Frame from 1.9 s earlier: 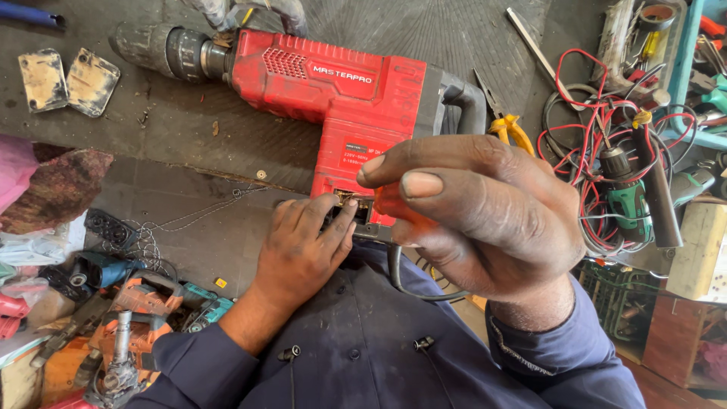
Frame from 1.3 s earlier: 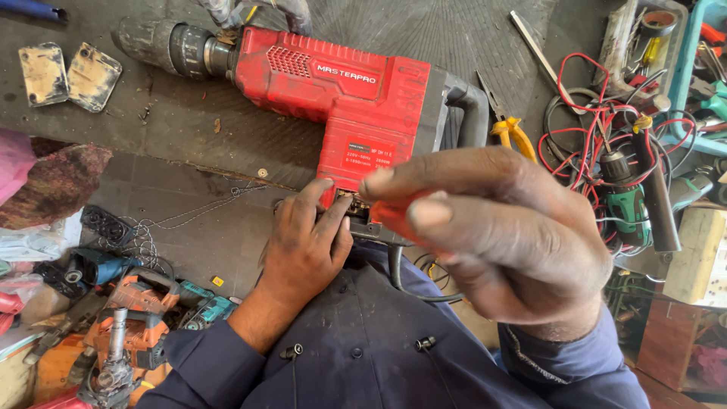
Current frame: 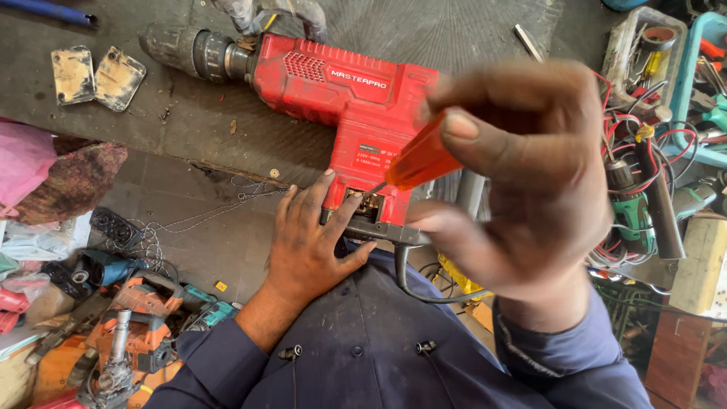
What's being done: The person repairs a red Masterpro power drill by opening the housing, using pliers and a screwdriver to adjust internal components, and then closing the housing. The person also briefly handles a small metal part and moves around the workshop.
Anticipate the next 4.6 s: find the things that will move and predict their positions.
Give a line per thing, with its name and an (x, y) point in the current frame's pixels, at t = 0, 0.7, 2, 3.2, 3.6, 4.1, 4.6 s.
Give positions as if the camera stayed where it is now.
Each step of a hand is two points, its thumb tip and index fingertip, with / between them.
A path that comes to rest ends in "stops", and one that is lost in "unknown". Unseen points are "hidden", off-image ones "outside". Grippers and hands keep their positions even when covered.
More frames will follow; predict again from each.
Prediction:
orange-handled screwdriver: (418, 161) (426, 144) hidden (404, 161) hidden hidden hidden
left hand: (371, 246)/(356, 191) (329, 247)/(358, 195) (323, 241)/(359, 197) (305, 237)/(336, 205) stops
right hand: (407, 211)/(480, 150) (415, 194)/(460, 120) (414, 201)/(419, 141) (512, 122)/(438, 175) (331, 174)/(328, 189) (415, 178)/(378, 213) (411, 203)/(362, 218)

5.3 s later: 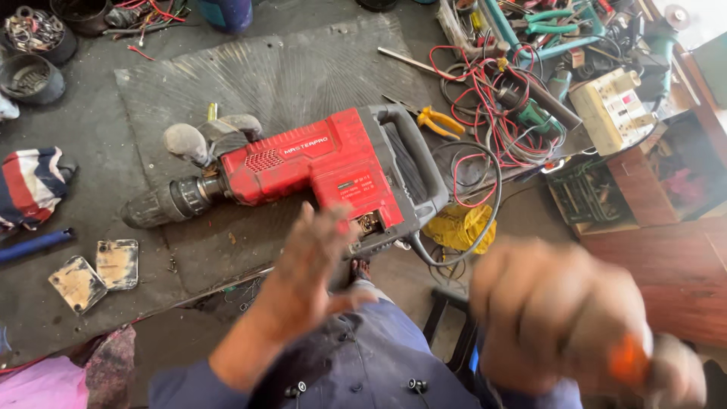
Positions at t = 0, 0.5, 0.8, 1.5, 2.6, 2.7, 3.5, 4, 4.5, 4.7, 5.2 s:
red Masterpro power drill: (318, 165) (318, 165) (318, 165) (322, 171) (313, 175) (312, 175) (309, 172) (310, 172) (313, 172) (317, 179) (324, 132)
orange-handled screwdriver: (625, 359) (184, 283) (140, 268) (146, 259) stops
left hand: (368, 293)/(353, 229) (171, 291)/(167, 280) (119, 270)/(110, 270) (208, 272)/(193, 253) (367, 244)/(360, 224) (371, 245)/(360, 226) (368, 232)/(355, 211) (367, 224)/(332, 200) (387, 273)/(322, 235) (359, 277)/(295, 218) (328, 212)/(310, 184)
right hand: (609, 313)/(528, 317) (427, 276)/(430, 255) (408, 240)/(422, 204) (404, 244)/(416, 203) (407, 246)/(417, 203) (408, 245)/(418, 201) (409, 240)/(422, 199) (416, 236)/(422, 199) (431, 229)/(438, 195) (432, 203)/(439, 187) (421, 42)/(406, 64)

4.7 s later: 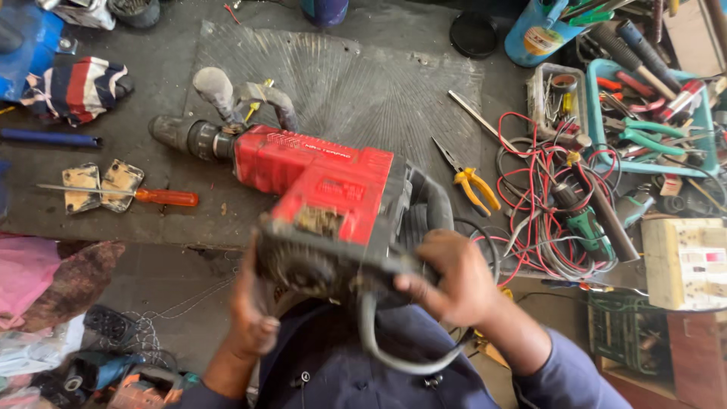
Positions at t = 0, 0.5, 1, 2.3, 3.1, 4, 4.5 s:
red Masterpro power drill: (324, 193) (355, 151) (353, 162) (317, 168) stops
red and black test wires: (548, 199) (548, 199) (548, 199) (534, 205) (547, 195) (579, 236) (549, 253)
left hand: (276, 319)/(259, 226) (295, 234)/(292, 199) (340, 203)/(329, 191) (304, 245)/(299, 240) (421, 290)/(417, 281) (507, 264)/(517, 249) (477, 276)/(483, 271)
right hand: (401, 277)/(422, 262) (472, 107)/(450, 122) (466, 130)/(451, 139) (532, 175)/(527, 182) (556, 215)/(554, 199) outside (725, 305)/outside

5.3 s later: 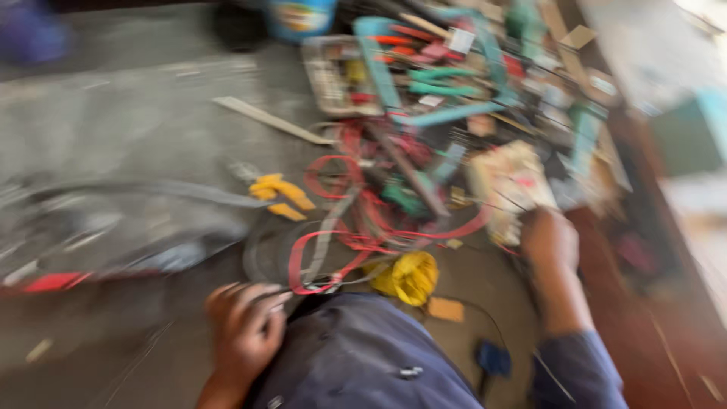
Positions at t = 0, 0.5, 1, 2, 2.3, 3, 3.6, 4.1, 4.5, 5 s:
red Masterpro power drill: (85, 239) (85, 239) (85, 239) (58, 195) (39, 207) (85, 284) (119, 306) (112, 303) (33, 291) (11, 240)
red and black test wires: (381, 222) (428, 201) (387, 215) stops
left hand: (276, 306)/(280, 297) (247, 320)/(246, 313) (263, 325)/(263, 321) (59, 376)/(39, 319) (45, 384)/(32, 324) outside outside/(5, 348) outside/(9, 351) outside outside
right hand: (527, 216)/(524, 218) (512, 200)/(530, 194) (432, 245)/(432, 226) (121, 51)/(127, 81) (94, 60)/(104, 85) (207, 287)/(205, 270) (203, 365)/(214, 331) (193, 370)/(209, 338) (161, 284)/(187, 267) (172, 133)/(174, 126)

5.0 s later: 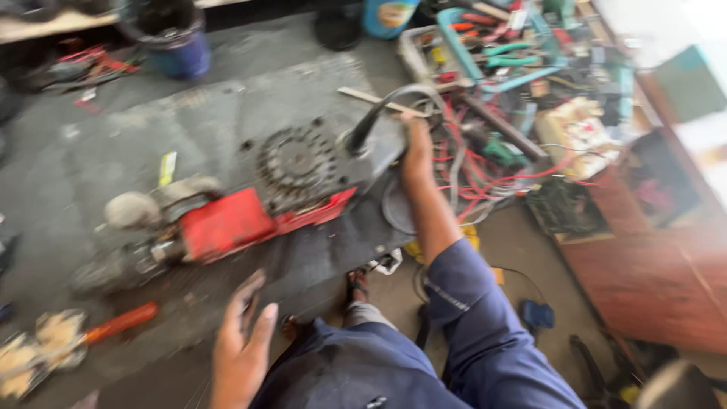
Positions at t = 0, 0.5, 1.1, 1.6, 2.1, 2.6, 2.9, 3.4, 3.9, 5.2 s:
orange-handled screwdriver: (91, 336) (91, 336) (91, 336) (91, 336) (91, 336) (91, 336) (91, 336) (119, 302) (159, 290) (197, 274)
dirty metal cover plate: (16, 364) (16, 364) (16, 364) (16, 364) (16, 364) (16, 364) (16, 364) (16, 364) (16, 364) (283, 309)
dirty metal cover plate: (61, 337) (61, 337) (61, 337) (61, 337) (61, 337) (61, 337) (61, 337) (61, 337) (27, 334) (344, 318)
red and black test wires: (488, 170) (488, 170) (484, 174) (469, 123) (459, 160) stops
left hand: (272, 298)/(262, 267) (326, 263)/(327, 244) (391, 231)/(391, 218) (396, 222)/(392, 212) (353, 248)/(344, 238) (60, 365)/(30, 367) outside (30, 360)/outside (9, 361)/outside (249, 290)/(191, 253)
right hand: (408, 92)/(388, 92) (483, 179)/(477, 182) (637, 140)/(616, 147) (434, 120)/(437, 118) (481, 100)/(482, 94) (342, 261)/(332, 244) (129, 356)/(100, 335) (120, 326)/(89, 311) (175, 301)/(160, 294) (367, 276)/(331, 287)

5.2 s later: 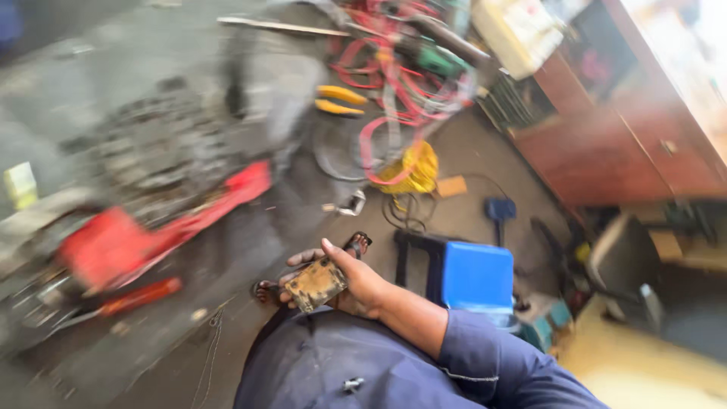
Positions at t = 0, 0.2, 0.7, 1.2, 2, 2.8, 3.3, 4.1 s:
dirty metal cover plate: (234, 301) (271, 284) (468, 215) (494, 185) (547, 149) (656, 146) (650, 112) (675, 40)
dirty metal cover plate: (315, 284) (362, 257) (480, 221) (508, 187) (560, 148) (671, 145) (662, 114) (697, 88)
left hand: (188, 301)/(88, 290) (342, 281)/(319, 225) (514, 222)/(552, 174) (552, 177)/(601, 136) (611, 130)/(653, 91) (726, 122)/outside (710, 83)/(702, 87) outside
right hand: (325, 238)/(290, 260) (397, 214)/(358, 229) (541, 194)/(509, 182) (568, 157)/(541, 145) (624, 121)/(600, 106) (719, 134)/(705, 133) (710, 102)/(701, 104) outside/(726, 66)

